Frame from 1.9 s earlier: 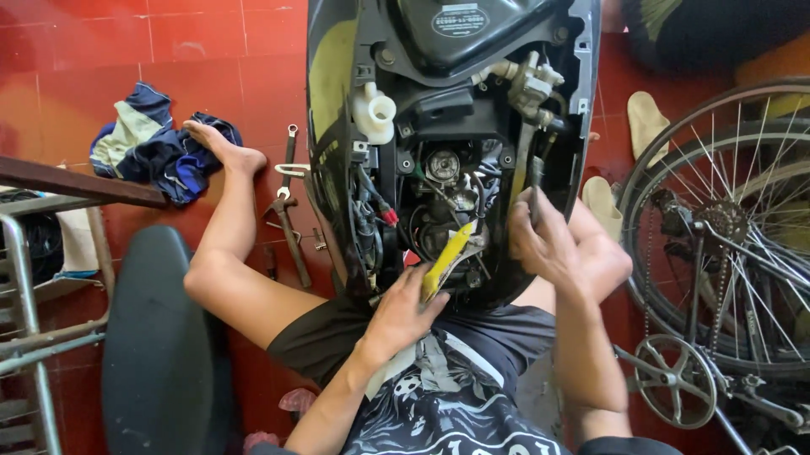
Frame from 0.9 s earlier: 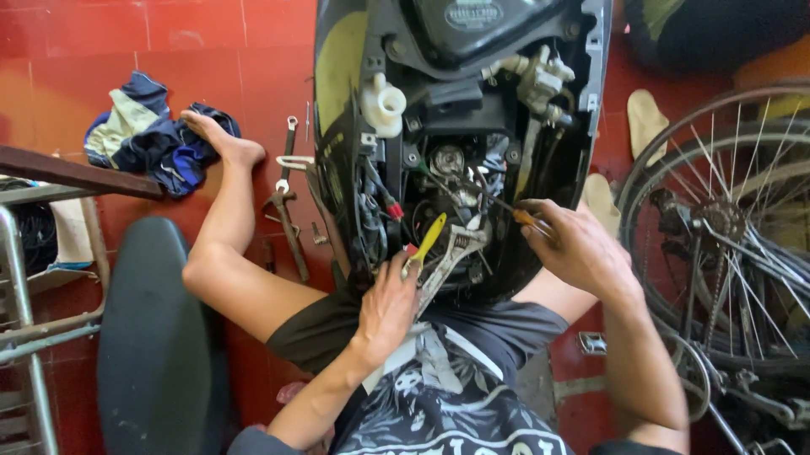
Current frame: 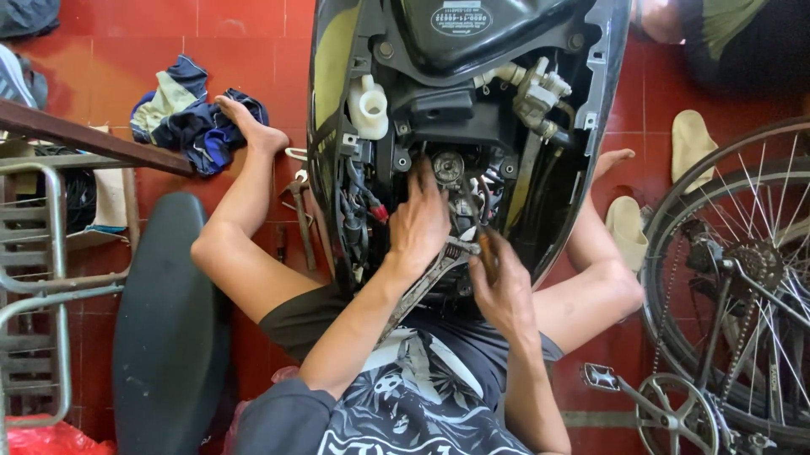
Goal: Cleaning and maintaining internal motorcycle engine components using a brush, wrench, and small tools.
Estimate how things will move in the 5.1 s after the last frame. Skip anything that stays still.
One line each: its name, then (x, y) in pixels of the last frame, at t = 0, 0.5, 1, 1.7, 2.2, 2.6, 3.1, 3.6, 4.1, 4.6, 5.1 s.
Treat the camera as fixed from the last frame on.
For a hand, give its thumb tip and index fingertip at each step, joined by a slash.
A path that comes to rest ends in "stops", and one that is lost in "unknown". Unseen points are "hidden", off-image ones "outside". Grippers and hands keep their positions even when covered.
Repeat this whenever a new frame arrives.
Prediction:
orange-handled screwdriver: (485, 246) (480, 247) (474, 252) (513, 253) (475, 249) (476, 250) (458, 223) (491, 191) (470, 150) (467, 143) (480, 162)
left hand: (440, 195)/(426, 158) (426, 199)/(446, 169) (436, 199)/(432, 168) (429, 279)/(426, 265) (434, 282)/(433, 264) (434, 275)/(435, 260) (425, 267)/(432, 257) (446, 232)/(440, 212) (456, 238)/(447, 214) (458, 242)/(446, 220) (458, 244)/(448, 223)
right hand: (473, 260)/(485, 232) (470, 267)/(483, 237) (465, 275)/(477, 244) (519, 286)/(525, 249) (476, 266)/(475, 238) (472, 264)/(481, 231) (457, 240)/(465, 217) (496, 205)/(504, 196) (473, 154)/(484, 149) (466, 150)/(482, 145) (482, 179)/(499, 168)

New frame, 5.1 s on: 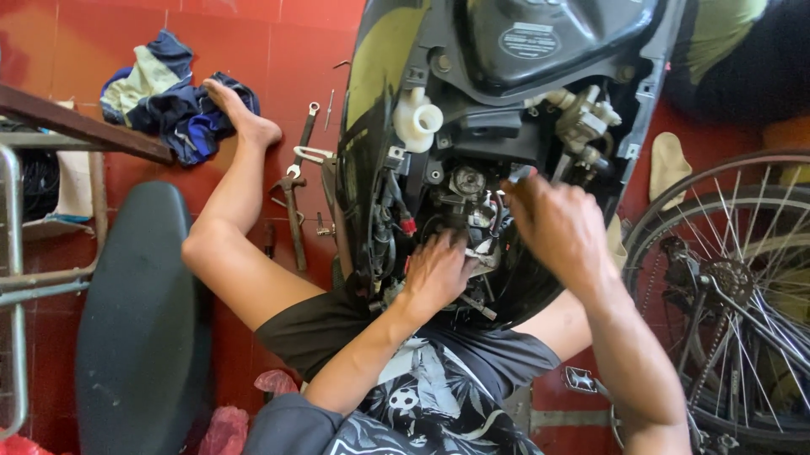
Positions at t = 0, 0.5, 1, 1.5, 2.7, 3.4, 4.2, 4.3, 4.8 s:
orange-handled screwdriver: (509, 188) (530, 238) (480, 218) (488, 207) (557, 245) (526, 270) (515, 272) (510, 275) (496, 270)
left hand: (473, 265)/(461, 242) (470, 254)/(460, 227) (462, 253)/(455, 224) (457, 284)/(452, 254) (476, 210)/(482, 190) (478, 209)/(479, 194) (500, 224)/(491, 235) (497, 223)/(489, 234) (494, 230)/(482, 233)
right hand: (510, 205)/(528, 195) (539, 258)/(548, 239) (485, 240)/(496, 214) (490, 234)/(499, 209) (566, 259)/(571, 245) (543, 290)/(535, 270) (530, 291)/(518, 271) (525, 290)/(513, 272) (496, 292)/(497, 267)

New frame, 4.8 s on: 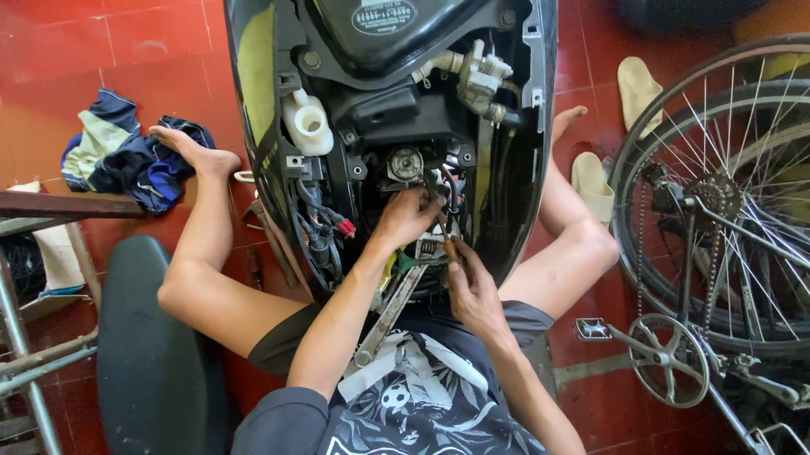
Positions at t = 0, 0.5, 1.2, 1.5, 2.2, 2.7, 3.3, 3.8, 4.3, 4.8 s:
orange-handled screwdriver: (449, 246) (417, 251) (440, 250) (440, 248) hidden hidden hidden hidden hidden hidden
left hand: (443, 205)/(435, 211) (433, 202)/(429, 206) (438, 201)/(434, 208) (437, 197)/(431, 206) (428, 194)/(420, 201) (417, 222)/(412, 207) (420, 210)/(414, 211) (422, 184)/(411, 165) (419, 178)/(408, 156) (419, 178)/(409, 153)
right hand: (451, 269)/(452, 243) (409, 267)/(425, 238) (442, 274)/(442, 241) (440, 268)/(443, 236) (399, 249)/(395, 236) (383, 260)/(382, 248) (384, 275)/(385, 262) (433, 153)/(444, 160) (435, 160)/(434, 169) (448, 155)/(439, 165)

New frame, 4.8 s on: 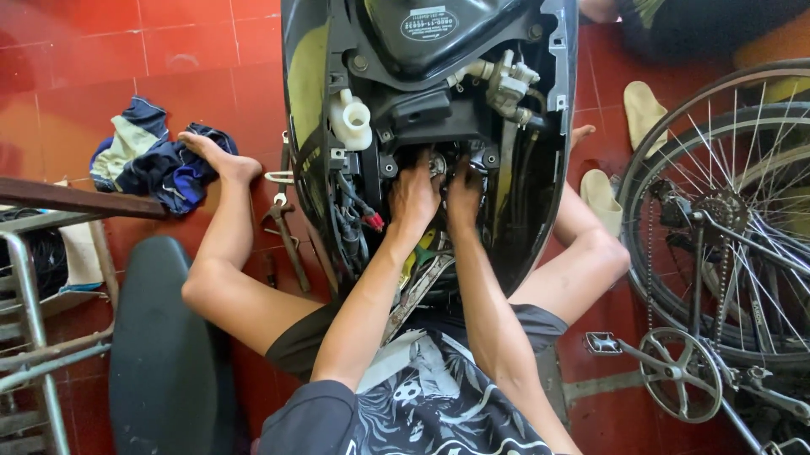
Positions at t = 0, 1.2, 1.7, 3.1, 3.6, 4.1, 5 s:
thin metal rod: hidden hidden hidden (421, 214) (419, 211) (437, 230) (468, 260)
left hand: (440, 179)/(430, 156) (436, 180)/(427, 160) (435, 178)/(428, 159) (450, 221)/(433, 199) (443, 230)/(444, 213) (423, 190)/(429, 211) (443, 258)/(444, 250)
right hand: (466, 160)/(455, 171) (468, 156)/(457, 166) (475, 152)/(462, 164) (435, 198)/(437, 169) (430, 212)/(428, 180) (434, 221)/(424, 196) (457, 242)/(452, 222)

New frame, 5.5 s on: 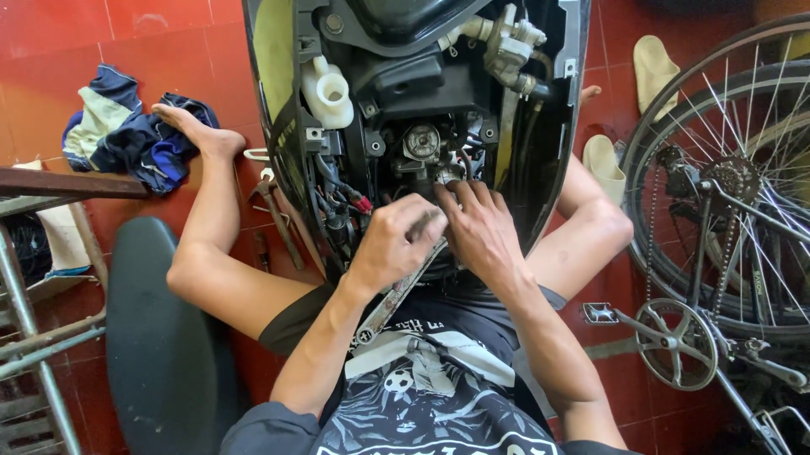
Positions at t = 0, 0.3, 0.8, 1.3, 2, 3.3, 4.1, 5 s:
thin metal rod: (420, 225) (456, 255) (439, 215) (416, 167) (427, 160) (434, 157) stops
left hand: (447, 219)/(443, 223) (460, 236)/(459, 232) (441, 212)/(438, 210) (418, 175)/(421, 168) (418, 184)/(422, 155) (422, 183)/(426, 153) (424, 178)/(431, 161) (423, 184)/(429, 147)
right hand: (449, 219)/(438, 186) (455, 224)/(439, 186) (458, 219)/(450, 195) (443, 167)/(453, 151) (454, 122)/(455, 128) (466, 125)/(470, 118) (468, 125)/(461, 131) (468, 115)/(470, 128)

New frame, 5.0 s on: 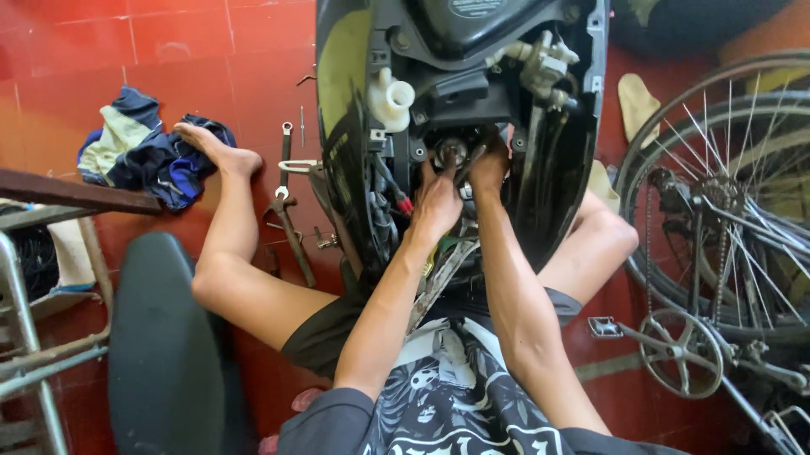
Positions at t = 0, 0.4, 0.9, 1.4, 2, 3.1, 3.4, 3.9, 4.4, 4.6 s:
thin metal rod: (468, 166) (467, 165) (474, 167) (482, 170) (478, 172) hidden hidden (457, 201) (459, 238) (465, 242)
tubular metal socket: hidden hidden hidden hidden hidden hidden hidden (496, 199) (505, 224) (502, 221)
left hand: (453, 189)/(457, 157) (447, 193)/(452, 163) (462, 199)/(464, 161) (458, 199)/(463, 158) (457, 194)/(462, 158) (463, 177)/(461, 139) (464, 190)/(463, 149) (505, 209)/(509, 184) (523, 232)/(524, 205) (519, 229)/(520, 205)
right hand: (484, 133)/(483, 145) (480, 146)/(480, 149) (497, 149)/(497, 154) (489, 148)/(489, 145) (484, 151)/(484, 149) (504, 151)/(502, 137) (491, 151)/(500, 145) (504, 207)/(495, 201) (506, 231)/(502, 224) (503, 224)/(501, 220)

